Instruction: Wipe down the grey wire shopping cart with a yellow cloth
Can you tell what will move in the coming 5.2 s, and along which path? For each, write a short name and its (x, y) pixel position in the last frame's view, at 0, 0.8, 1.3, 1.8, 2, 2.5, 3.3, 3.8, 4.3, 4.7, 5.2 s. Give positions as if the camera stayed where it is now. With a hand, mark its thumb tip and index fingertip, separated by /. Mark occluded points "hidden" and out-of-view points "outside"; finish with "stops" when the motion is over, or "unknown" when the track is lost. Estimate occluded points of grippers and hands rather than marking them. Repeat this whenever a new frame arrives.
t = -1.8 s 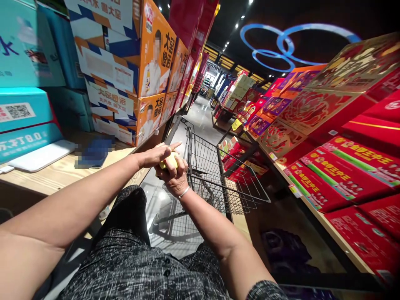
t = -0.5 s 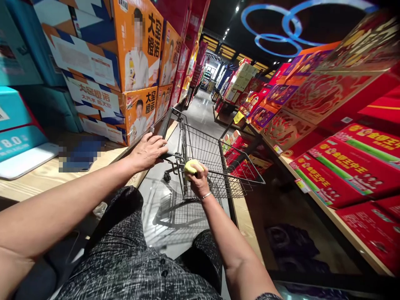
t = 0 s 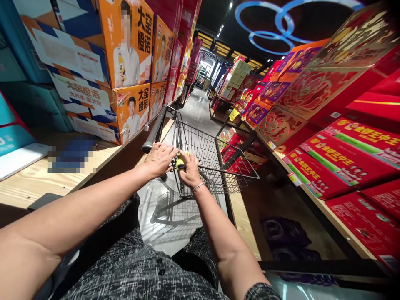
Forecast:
yellow cloth: (181, 163) (182, 161) (190, 194) (171, 177) (183, 193) (189, 176) (218, 173) (204, 170) (202, 196) (216, 173) (208, 197)
left hand: (173, 166)/(178, 152) (169, 161)/(173, 154) (164, 154)/(163, 149) (180, 167)/(177, 160) (173, 170)/(175, 161) (169, 168)/(173, 162) (179, 174)/(185, 161) (182, 177)/(190, 161) stops
right hand: (184, 169)/(180, 154) (178, 172)/(172, 162) (185, 202)/(180, 199) (165, 186)/(160, 181) (181, 199)/(177, 198) (184, 184)/(179, 181) (220, 181)/(214, 171) (203, 178)/(197, 170) (197, 196)/(193, 195) (211, 180)/(207, 174) (207, 201)/(205, 196)

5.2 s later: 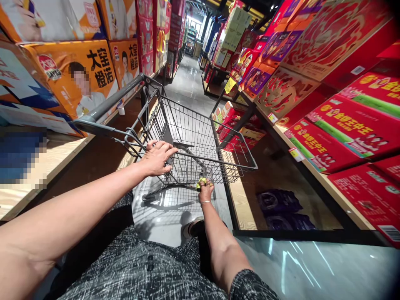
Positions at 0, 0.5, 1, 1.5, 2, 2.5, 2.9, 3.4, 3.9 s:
yellow cloth: (203, 182) (221, 159) (221, 157) (207, 151) (201, 176) (221, 162) (208, 181) (221, 177) (232, 168)
left hand: (171, 166)/(177, 151) (171, 166)/(177, 152) (174, 160)/(180, 146) (176, 148)/(181, 137) (189, 157)/(196, 148) (194, 159)/(198, 150) (197, 165)/(205, 153) (195, 163)/(204, 155) (194, 162)/(202, 156)
right hand: (203, 187)/(200, 182) (222, 170)/(215, 158) (215, 163)/(216, 155) (199, 157)/(203, 148) (197, 185)/(193, 183) (213, 171)/(210, 168) (207, 187)/(202, 186) (217, 183)/(212, 182) (236, 176)/(226, 167)

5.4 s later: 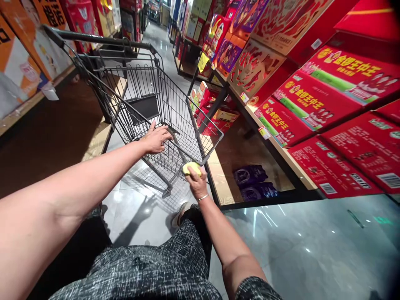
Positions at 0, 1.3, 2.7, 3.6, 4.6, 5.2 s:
grey wire shopping cart: (156, 121) (145, 126) (146, 129) (144, 130) (140, 130) (132, 130)
yellow cloth: (192, 169) (189, 162) (155, 174) (149, 162) (117, 163) (150, 164)
left hand: (164, 147)/(172, 141) (157, 160)/(158, 158) (131, 155)/(136, 151) (113, 158)/(118, 157) (101, 176)/(108, 162) (113, 180)/(120, 157)
right hand: (186, 178)/(184, 177) (189, 165)/(188, 152) (148, 190)/(144, 187) (138, 179)/(134, 175) (119, 174)/(104, 158) (153, 172)/(143, 164)

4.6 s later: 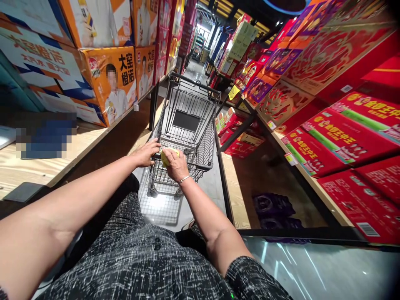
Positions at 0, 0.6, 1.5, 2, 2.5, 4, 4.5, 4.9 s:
grey wire shopping cart: (186, 136) (182, 135) (179, 135) (178, 133) (176, 135) (171, 133) stops
yellow cloth: (169, 155) (188, 161) (178, 160) (168, 174) (173, 161) (192, 137) (179, 152) (181, 153)
left hand: (154, 162)/(160, 154) (161, 167)/(168, 152) (157, 161)/(167, 149) (153, 157)/(161, 150) (160, 160)/(171, 152) (149, 160)/(157, 156) (153, 161)/(157, 158) (159, 155)/(158, 157)
right hand: (167, 162)/(163, 149) (188, 169)/(183, 160) (174, 171)/(167, 167) (167, 183)/(161, 180) (168, 172)/(162, 170) (195, 142)/(189, 135) (182, 155)/(176, 151) (183, 159)/(177, 151)

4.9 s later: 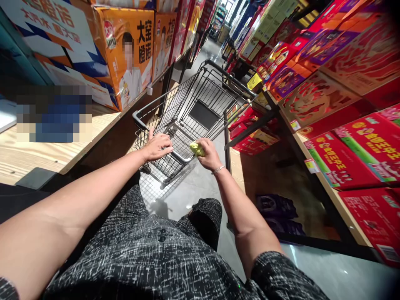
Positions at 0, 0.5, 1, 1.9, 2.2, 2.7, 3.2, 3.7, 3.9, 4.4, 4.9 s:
grey wire shopping cart: (189, 127) (207, 126) (215, 129) (219, 133) (222, 134) (222, 136) (220, 140) stops
yellow cloth: (197, 148) (179, 162) (196, 158) (186, 163) (219, 146) (192, 141) (250, 152) (183, 145) (175, 160) (199, 154) (182, 163)
left hand: (173, 148)/(172, 150) (185, 137)/(179, 143) (185, 137)/(184, 136) (186, 145)/(183, 150) (184, 143)/(179, 149) (181, 154)/(180, 147) (176, 150)/(174, 144) (167, 146)/(178, 139) (165, 145)/(178, 140) (164, 141)/(173, 138) (176, 147)/(185, 139)
right hand: (199, 155)/(193, 146) (178, 172)/(174, 172) (196, 165)/(193, 158) (188, 170)/(188, 161) (215, 153)/(219, 142) (194, 150)/(189, 139) (249, 159)/(249, 147) (181, 152)/(175, 148) (173, 168)/(167, 166) (197, 163)/(191, 159) (181, 171)/(177, 170)

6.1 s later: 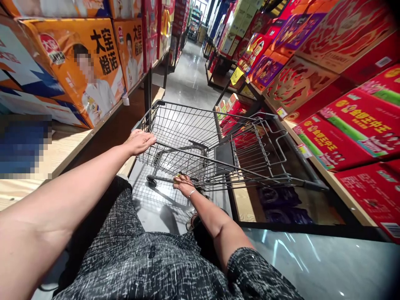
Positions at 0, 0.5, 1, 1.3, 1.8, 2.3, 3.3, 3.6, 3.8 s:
grey wire shopping cart: (206, 148) (205, 150) (204, 150) (204, 151) (203, 155) (199, 152) (196, 148) (194, 146) (192, 146)
yellow cloth: (180, 177) (217, 161) (186, 150) (249, 171) (199, 155) (181, 186) (179, 182) (204, 186) (251, 196)
left hand: (156, 140)/(151, 145) (165, 159)/(171, 142) (160, 155)/(165, 142) (160, 153)/(163, 143) (177, 161)/(183, 147) (174, 161)/(186, 153) (175, 160)/(185, 150) (170, 156)/(179, 145) (172, 158)/(183, 143)
right hand: (176, 188)/(175, 188) (214, 166)/(215, 153) (187, 156)/(185, 146) (248, 177)/(246, 165) (201, 164)/(197, 152) (177, 196)/(176, 195) (177, 191)/(174, 190) (201, 198)/(195, 194) (236, 203)/(230, 197)

